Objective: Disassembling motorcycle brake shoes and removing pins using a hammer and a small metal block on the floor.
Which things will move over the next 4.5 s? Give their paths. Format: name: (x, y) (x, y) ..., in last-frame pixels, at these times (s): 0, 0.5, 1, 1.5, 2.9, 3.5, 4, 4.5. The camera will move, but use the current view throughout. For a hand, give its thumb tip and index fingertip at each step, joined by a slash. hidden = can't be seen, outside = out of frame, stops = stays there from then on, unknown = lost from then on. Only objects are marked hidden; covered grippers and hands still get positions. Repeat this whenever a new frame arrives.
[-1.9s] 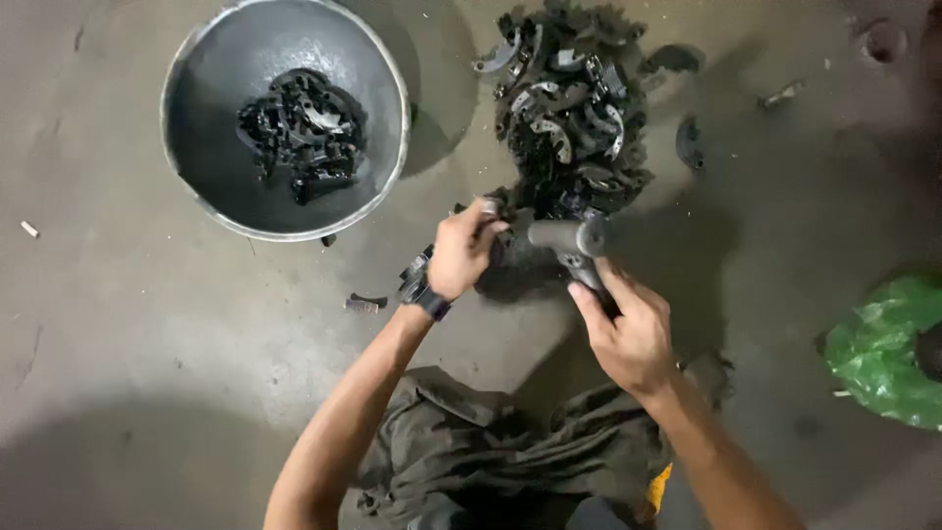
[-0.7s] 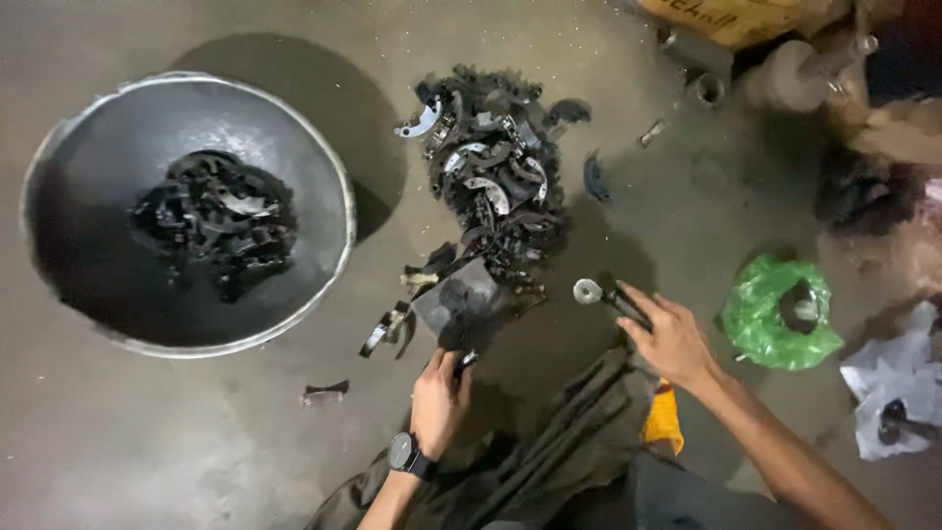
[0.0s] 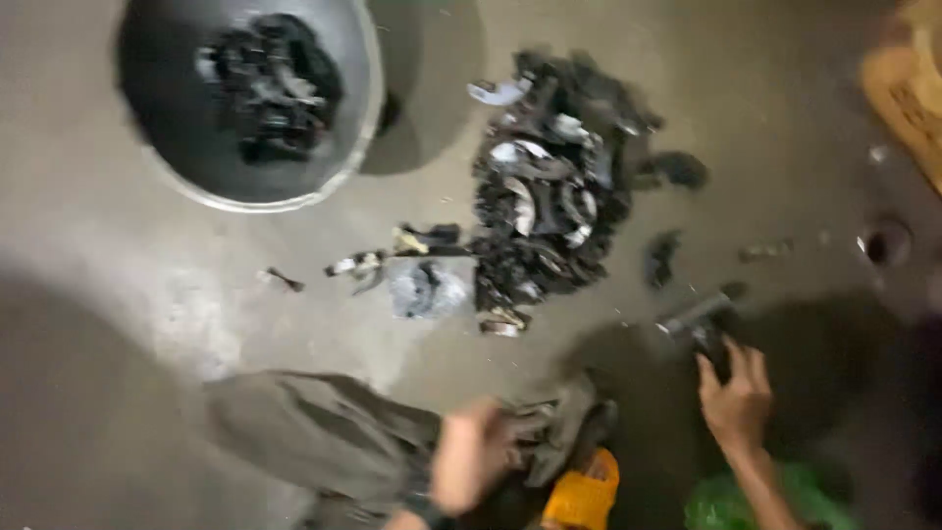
steel hammer: (706, 333) (687, 405) stops
thin steel chisel: (390, 407) (354, 450) (376, 478) (351, 350) hidden (373, 346) (364, 312) (350, 315)
olive-grey cloth: (405, 442) (414, 505) (436, 492) (427, 495) (476, 498) (470, 507) stops
curved brake shoe: (424, 287) (424, 287) (424, 287) (424, 287) (424, 287) (424, 287) (427, 292) (413, 316)
left hand: (505, 435)/(498, 425) (359, 472)/(342, 439) (377, 492)/(371, 473) (361, 358)/(349, 343) (313, 478)/(296, 476) (385, 355)/(368, 345) (398, 350)/(356, 315) (360, 337)/(334, 311)
right hand: (702, 360)/(726, 340) (596, 404)/(611, 398) (706, 447)/(734, 431) (539, 426)/(543, 409) (433, 458)/(442, 449) (444, 352)/(445, 344) (440, 286)/(449, 275) (448, 304)/(458, 272)

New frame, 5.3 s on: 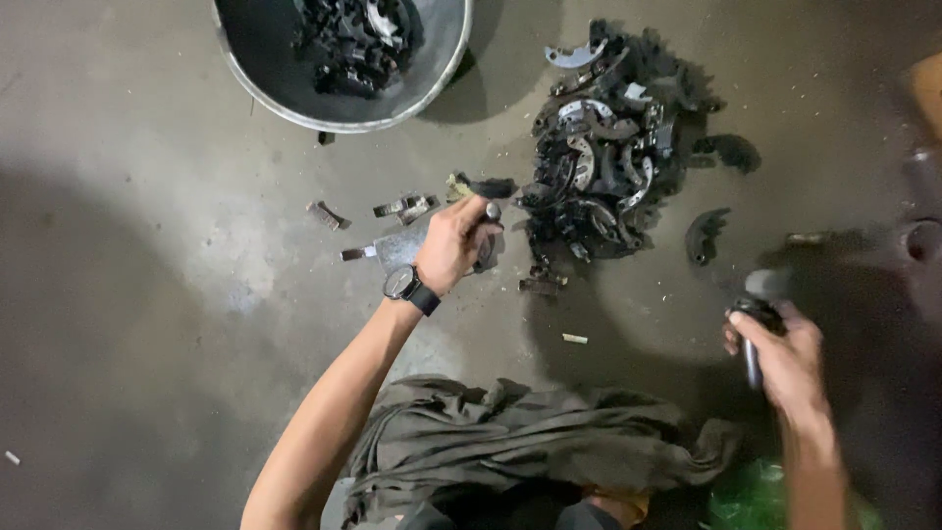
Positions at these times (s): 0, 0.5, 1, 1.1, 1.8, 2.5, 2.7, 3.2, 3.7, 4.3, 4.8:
steel hammer: (757, 317) (588, 318) (584, 316) (581, 307) (537, 230) (558, 264) (567, 264) (578, 262) (586, 259) (579, 275) (592, 273)
thin steel chisel: (490, 215) (501, 215) (501, 219) (505, 220) (497, 219) (492, 221) (496, 226) (503, 234) (508, 241) stops
left hand: (493, 227)/(488, 212) (498, 232)/(489, 219) (501, 235)/(493, 218) (499, 236)/(493, 220) (493, 242)/(495, 227) (497, 232)/(490, 223) (499, 241)/(485, 231) (499, 245)/(500, 236) (491, 249)/(511, 234) (497, 253)/(483, 244) (495, 258)/(492, 248)
right hand: (737, 324)/(742, 313) (583, 345)/(580, 323) (576, 345)/(576, 319) (577, 336)/(575, 305) (546, 250)/(550, 221) (551, 284)/(559, 253) (554, 284)/(563, 253) (562, 287)/(572, 259) (553, 277)/(557, 257) (558, 299)/(568, 274) (569, 301)/(577, 276)

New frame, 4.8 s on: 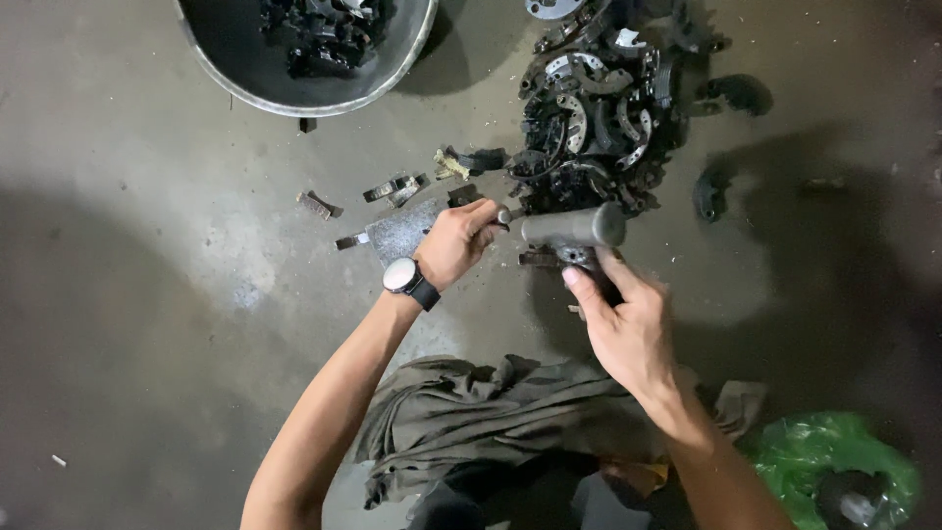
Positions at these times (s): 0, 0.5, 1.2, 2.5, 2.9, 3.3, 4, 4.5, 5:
steel hammer: (577, 253) (561, 237) (550, 249) (531, 170) (535, 153) (550, 216) (548, 203) (543, 262) (567, 279)
thin steel chisel: (502, 218) (496, 214) (462, 190) (473, 174) (460, 179) (484, 192) (483, 188) (487, 312) (487, 312)
curved brake shoe: hidden hidden (478, 229) (478, 229) (478, 229) (478, 229) (478, 229) (467, 212) (472, 238)
left hand: (495, 231)/(490, 222) (488, 226)/(496, 216) (472, 205)/(462, 193) (482, 191)/(477, 174) (476, 195)/(469, 184) (487, 206)/(484, 192) (491, 204)/(489, 193) (480, 267)/(480, 260) (456, 250)/(464, 249)
right hand: (572, 274)/(581, 244) (555, 257)/(559, 239) (546, 270)/(549, 251) (528, 198)/(530, 164) (534, 185)/(533, 135) (548, 238)/(549, 206) (543, 222)/(553, 183) (541, 281)/(550, 249) (564, 299)/(572, 274)

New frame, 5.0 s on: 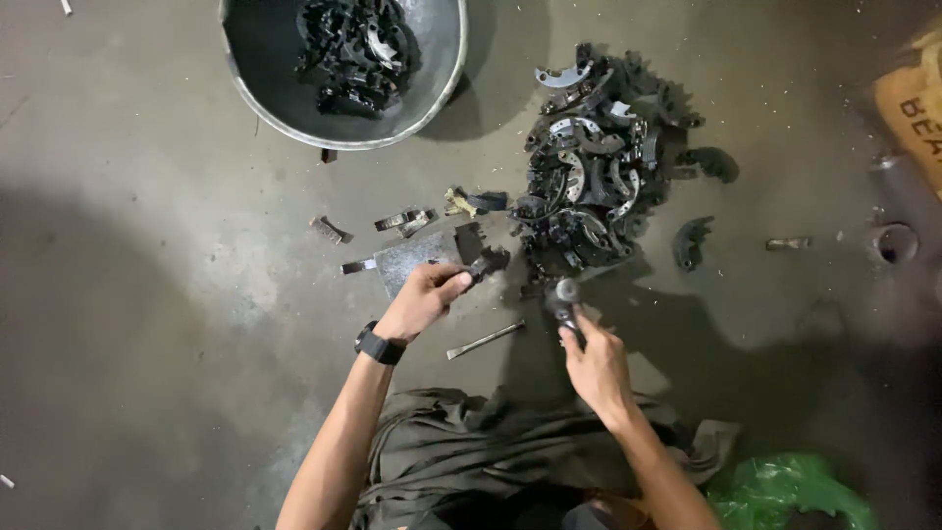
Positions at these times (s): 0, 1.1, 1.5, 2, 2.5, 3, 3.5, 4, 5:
steel hammer: (565, 312) (521, 265) (552, 270) (573, 270) (568, 271) (563, 259) (560, 276) (563, 285) (574, 267)
thin steel chisel: (486, 340) (488, 326) (470, 228) (503, 232) (512, 242) (522, 248) (518, 257) (503, 231) (522, 230)
curved brake shoe: (484, 265) (493, 239) stops
left hand: (466, 277)/(472, 278) (480, 340)/(482, 328) (475, 241)/(474, 225) (504, 242)/(495, 235) (512, 254)/(495, 246) (514, 264)/(515, 255) (514, 261)/(521, 250) (502, 243)/(491, 234) (513, 248)/(513, 238)
right hand: (562, 330)/(570, 308) (523, 275)/(531, 247) (553, 290)/(563, 256) (570, 292)/(580, 256) (566, 294)/(578, 260) (564, 280)/(570, 251) (558, 288)/(561, 270) (562, 304)/(571, 277) (568, 285)/(572, 264)

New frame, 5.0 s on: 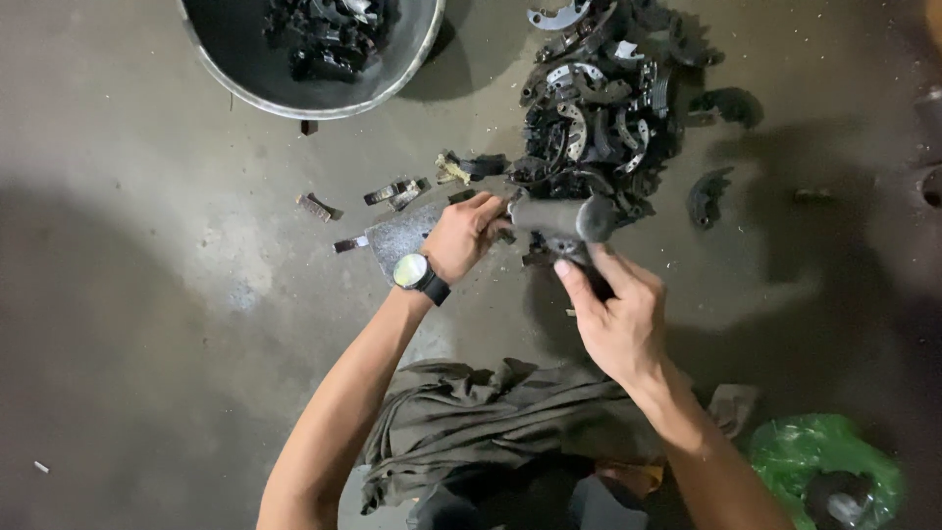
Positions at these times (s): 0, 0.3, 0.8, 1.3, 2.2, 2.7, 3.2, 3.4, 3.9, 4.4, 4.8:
steel hammer: (567, 244) (559, 213) (567, 252) (567, 260) (551, 274) (537, 261) (566, 264) (561, 278) (550, 279) (601, 261) (597, 268)
thin steel chisel: (505, 211) (492, 212) (491, 234) (495, 243) (487, 239) (491, 247) (490, 295) (521, 331) stops
curved brake shoe: (465, 229) (465, 229) (465, 229) (465, 229) (465, 229) (465, 229) (465, 229) (465, 229) (455, 213) (294, 178) (266, 55)
left hand: (502, 224)/(503, 214) (497, 226)/(487, 219) (494, 245)/(493, 231) (488, 251)/(492, 236) (483, 248)/(483, 236) (477, 254)/(482, 245) (475, 277)/(463, 268) (481, 270)/(479, 263) (498, 226)/(477, 228) (352, 193)/(357, 182) (294, 100)/(302, 100)
right hand: (561, 265)/(565, 241) (557, 236)/(567, 197) (563, 271)/(578, 232) (560, 282)/(570, 246) (548, 292)/(552, 270) (539, 279)/(544, 255) (562, 282)/(575, 249) (558, 295)/(566, 267) (554, 299)/(563, 271) (595, 277)/(606, 251) (594, 289)/(604, 261)

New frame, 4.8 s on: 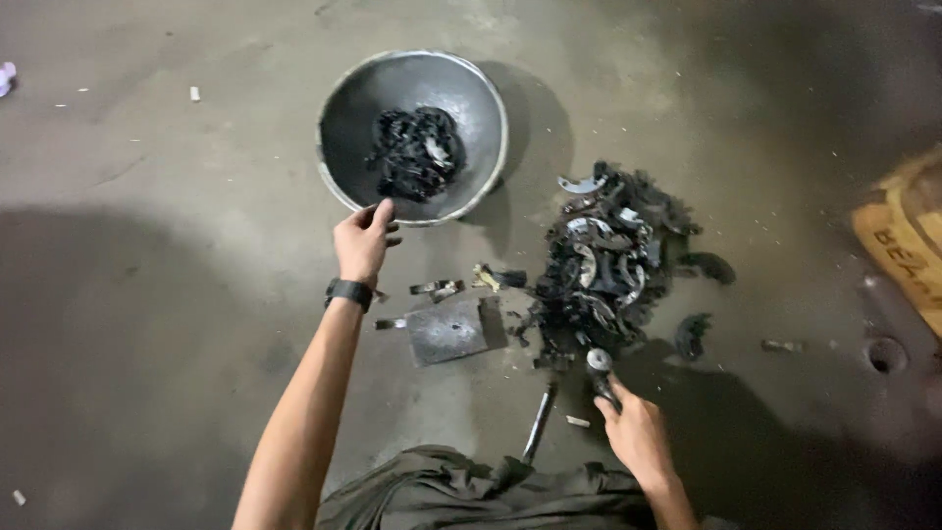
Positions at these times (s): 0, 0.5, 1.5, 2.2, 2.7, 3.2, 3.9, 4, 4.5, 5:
steel hammer: (602, 381) (594, 381) (608, 370) (577, 395) (581, 394) (591, 394) (592, 391) (592, 388) (594, 387) (602, 391)
curved brake shoe: (406, 188) (387, 116) (387, 116) (387, 116) (387, 116) (387, 116) hidden hidden hidden hidden
worn grey brake shoe: hidden (524, 290) (509, 287) (390, 136) stops
silver-sided brake shoe: hidden hidden hidden hidden hidden (536, 283) (418, 193) (389, 165) stops
dark curved brake shoe: hidden hidden hidden hidden hidden hidden (575, 251) (575, 251) (566, 245) (518, 273)
brake shoe with black lining: (508, 278) hidden hidden (505, 281) (458, 247) (455, 236) stops
left hand: (391, 206)/(394, 207) (510, 309)/(521, 276) (497, 310)/(509, 309) (489, 295)/(494, 274) (479, 286)/(482, 250) (546, 301)/(536, 283) (437, 199)/(423, 175) (474, 238)/(473, 210) (567, 271)/(555, 250) (498, 279)/(498, 279)
right hand: (599, 399)/(608, 376) (597, 404)/(601, 367) (600, 389)/(610, 366) (575, 414)/(587, 388) (579, 411)/(592, 388) (588, 409)/(598, 385) (587, 405)/(599, 378) (588, 405)/(599, 379) (594, 403)/(604, 385) (598, 411)/(607, 390)

